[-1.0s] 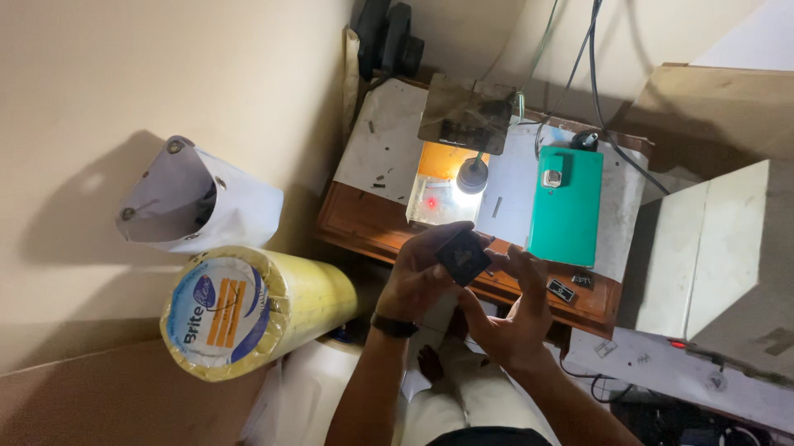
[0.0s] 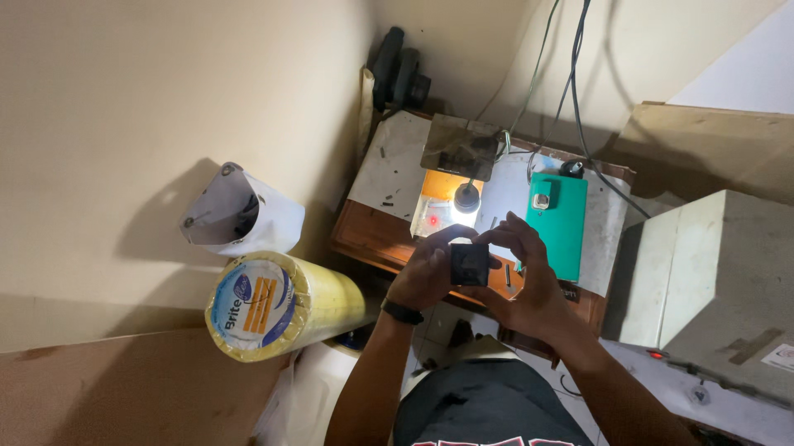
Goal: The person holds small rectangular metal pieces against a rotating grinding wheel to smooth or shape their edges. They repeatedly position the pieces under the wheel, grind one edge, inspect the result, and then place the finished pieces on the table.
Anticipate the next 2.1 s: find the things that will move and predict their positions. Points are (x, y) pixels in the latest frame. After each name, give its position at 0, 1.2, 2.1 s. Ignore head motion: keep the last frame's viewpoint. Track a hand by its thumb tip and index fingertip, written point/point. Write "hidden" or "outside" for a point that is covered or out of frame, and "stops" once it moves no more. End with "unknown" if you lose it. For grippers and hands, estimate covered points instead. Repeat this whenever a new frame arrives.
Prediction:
black square block with round emblem: (469, 264) (499, 269) (566, 306)
thin dark hand tool: hidden (439, 245) (473, 269)
left hand: (438, 249)/(481, 230) (431, 214)/(428, 209) (476, 280)/(464, 272)
right hand: (463, 290)/(508, 216) (488, 291)/(543, 235) (556, 319)/(599, 290)

